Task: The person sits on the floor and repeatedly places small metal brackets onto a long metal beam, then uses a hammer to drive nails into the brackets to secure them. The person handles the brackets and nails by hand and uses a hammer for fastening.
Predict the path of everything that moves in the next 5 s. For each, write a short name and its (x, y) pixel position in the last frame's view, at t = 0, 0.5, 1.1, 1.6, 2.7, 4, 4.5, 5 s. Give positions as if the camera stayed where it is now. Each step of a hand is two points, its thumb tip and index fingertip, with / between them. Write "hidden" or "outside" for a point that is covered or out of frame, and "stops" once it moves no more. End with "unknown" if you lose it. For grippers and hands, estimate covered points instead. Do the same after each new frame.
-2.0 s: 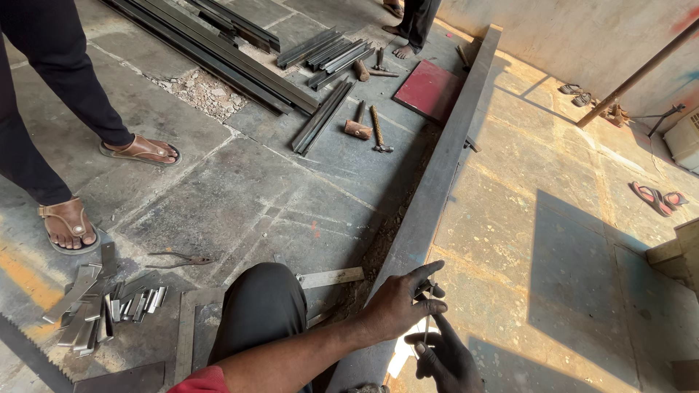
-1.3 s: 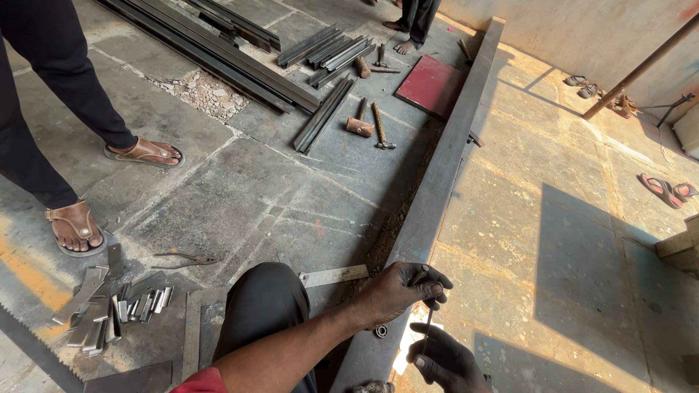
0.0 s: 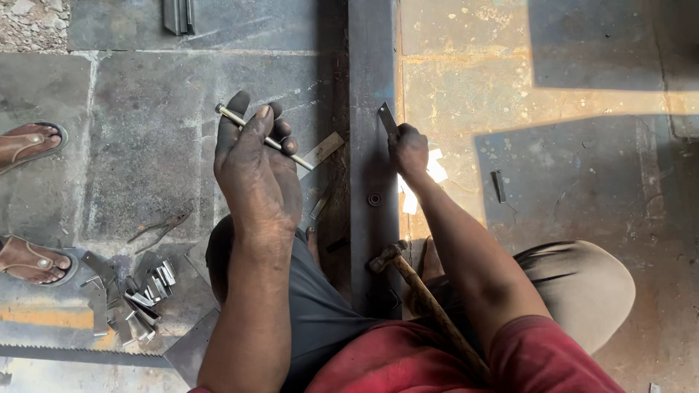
long steel bolt used as a punch: (265, 138) (283, 173) (318, 206) (40, 95) (74, 49) (402, 92) (354, 55) (349, 77)
flat metal bracket strip: (390, 124) (385, 83) outside (446, 37) (498, 89) (432, 114) (371, 84) (367, 106)
left hand: (263, 118)/(249, 97) (285, 152)/(273, 131) (318, 183)/(325, 162) (126, 70)/(126, 64) (260, 105)/(254, 99) (422, 100)/(409, 92) (375, 59)/(359, 60) (378, 80)/(365, 77)
right hand: (391, 131)/(394, 133) (388, 92)/(391, 94) (82, 82)/(102, 97) (458, 45)/(461, 72) (498, 98)/(488, 111) (441, 137)/(441, 141) (519, 6)/outside unknown

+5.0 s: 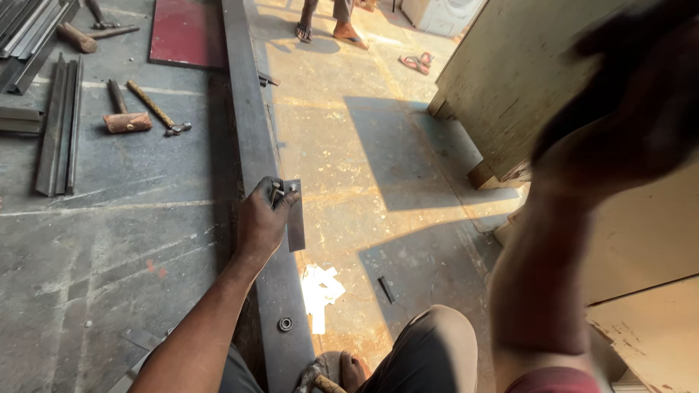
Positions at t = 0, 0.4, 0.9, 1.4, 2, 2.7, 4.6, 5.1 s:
long steel bolt used as a punch: (276, 194) (309, 207) (294, 228) (293, 213) (223, 199) (281, 195) hidden (215, 231)
flat metal bracket strip: (295, 215) (329, 227) (315, 240) (314, 224) (287, 195) (297, 203) (200, 331) (200, 331)
left hand: (301, 194)/(290, 193) (333, 217)/(320, 212) (313, 233)/(300, 229) (314, 218)/(301, 220) (257, 198)/(238, 196) (312, 203)/(294, 202) (206, 229)/(179, 234) (235, 239)/(211, 235)

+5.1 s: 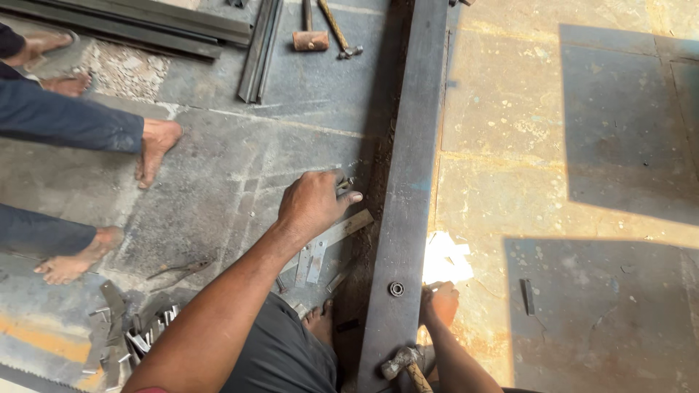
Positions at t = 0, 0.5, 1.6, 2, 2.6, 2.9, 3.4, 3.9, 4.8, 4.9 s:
long steel bolt used as a punch: (345, 183) (351, 204) (363, 229) (398, 260) (392, 260) (393, 254) (361, 222) (353, 224) (374, 242) (374, 241)
flat metal bracket strip: hidden (444, 295) (461, 252) (442, 251) (442, 250) (432, 255) (430, 256) (422, 259) (399, 270) (399, 268)
left hand: (361, 200)/(340, 185) (366, 213)/(351, 205) (372, 239)/(369, 227) (393, 277)/(395, 260) (377, 267)/(387, 260) (379, 262)/(388, 245) (367, 239)/(366, 227) (363, 234)/(360, 227) (381, 248)/(377, 244) (381, 249)/(379, 245)
right hand: (428, 286)/(441, 288) (438, 287)/(437, 292) (453, 268)/(470, 253) (442, 268)/(453, 254) (445, 266)/(453, 252) (437, 269)/(445, 254) (435, 270)/(444, 254) (429, 277)/(435, 259) (416, 283)/(414, 262) (415, 283)/(414, 261)

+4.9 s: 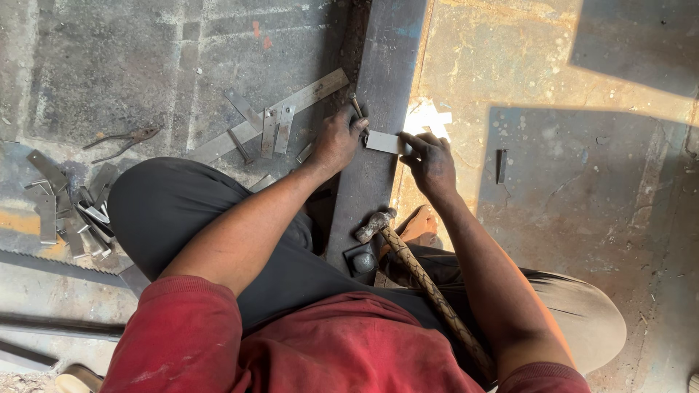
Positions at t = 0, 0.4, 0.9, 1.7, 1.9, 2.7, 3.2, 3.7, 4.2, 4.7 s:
long steel bolt used as a punch: (359, 111) (362, 116) (366, 126) (363, 125) (367, 124) (382, 132) (382, 132) (380, 130) (382, 119) (385, 109)
ball-peen hammer with wooden handle: (421, 278) (421, 278) (421, 278) (421, 278) (421, 278) (515, 187) (626, 268) (429, 162) stops
left hand: (367, 120)/(364, 117) (369, 124)/(369, 121) (373, 136)/(374, 125) (370, 138)/(371, 128) (372, 137)/(372, 128) (370, 141)/(392, 122) (371, 141)/(389, 123) (370, 138)/(389, 124) (372, 120)/(377, 125) (378, 117)/(382, 112)
right hand: (402, 159)/(402, 136) (398, 161)/(399, 138) (398, 164)/(399, 141) (398, 177)/(424, 142) (408, 246)/(426, 224) (469, 221)/(497, 192) (631, 222)/(676, 201) (441, 201)/(458, 165) (436, 196)/(450, 161) (431, 188)/(446, 163)

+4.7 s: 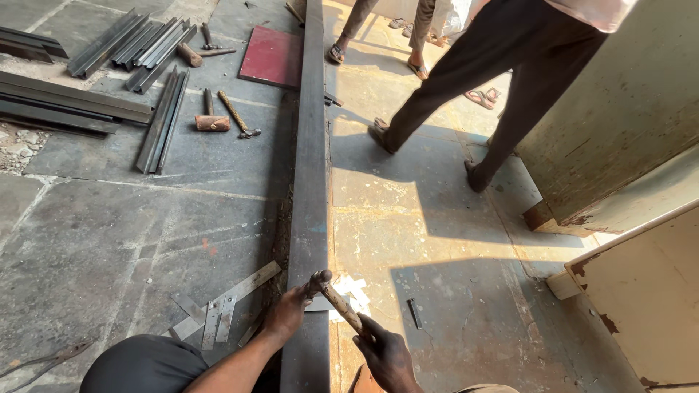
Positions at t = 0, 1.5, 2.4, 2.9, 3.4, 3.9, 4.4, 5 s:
long steel bolt used as a punch: (310, 290) (316, 279) (305, 268) (288, 272) (277, 278) (269, 283) (277, 275) (306, 282)
flat metal bracket strip: (322, 302) (290, 276) (303, 282) (290, 287) (283, 291) (247, 300) (249, 303) (252, 305)
flat metal bracket strip: hidden hidden hidden hidden hidden hidden (334, 308) (427, 211)
ball-peen hammer with wooden handle: (345, 310) (340, 301) (349, 378) outside (358, 367) stops
left hand: (305, 297)/(308, 294) (310, 281)/(311, 263) (300, 282)/(295, 267) (291, 291)/(281, 280) (273, 293)/(270, 290) (277, 293)/(263, 292) (293, 279)/(278, 279) (301, 285)/(305, 275)
right hand: (356, 339)/(363, 317) (345, 330)/(351, 310) outside/(352, 388) outside (386, 305)/(387, 306) (343, 304)/(348, 305) (343, 316)/(343, 314) (440, 214)/(436, 219)

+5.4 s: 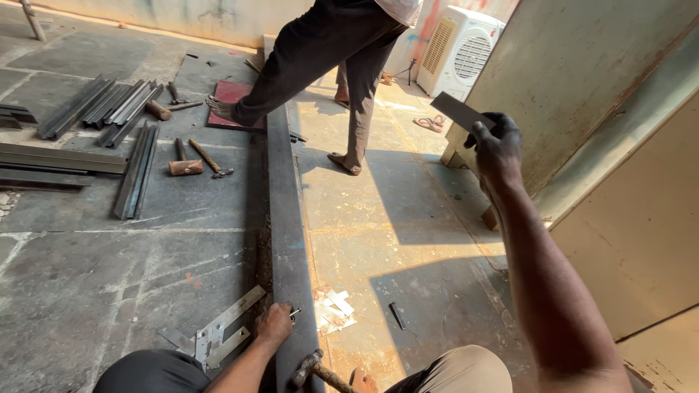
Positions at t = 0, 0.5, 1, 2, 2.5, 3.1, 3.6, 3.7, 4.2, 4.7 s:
long steel bolt used as a punch: (291, 314) (300, 323) (301, 319) (267, 296) (254, 285) (271, 306) (278, 308) (278, 307) (281, 310) (281, 312)
flat metal bracket strip: (463, 115) (484, 72) (454, 60) (350, 262) (316, 330) (321, 321) (312, 327) stops
left hand: (289, 316)/(288, 310) (297, 310)/(293, 313) (298, 314)/(296, 318) (273, 302)/(268, 301) (261, 283)/(258, 282) (280, 308)/(274, 303) (285, 312)/(278, 305) (287, 312)/(277, 306) (287, 313)/(283, 310) (289, 315)/(286, 312)
right hand: (476, 120)/(476, 114) (502, 81)/(501, 61) (476, 65)/(470, 50) (372, 269)/(365, 259) (334, 335)/(327, 325) (334, 332)/(332, 317) (332, 332)/(328, 315) stops

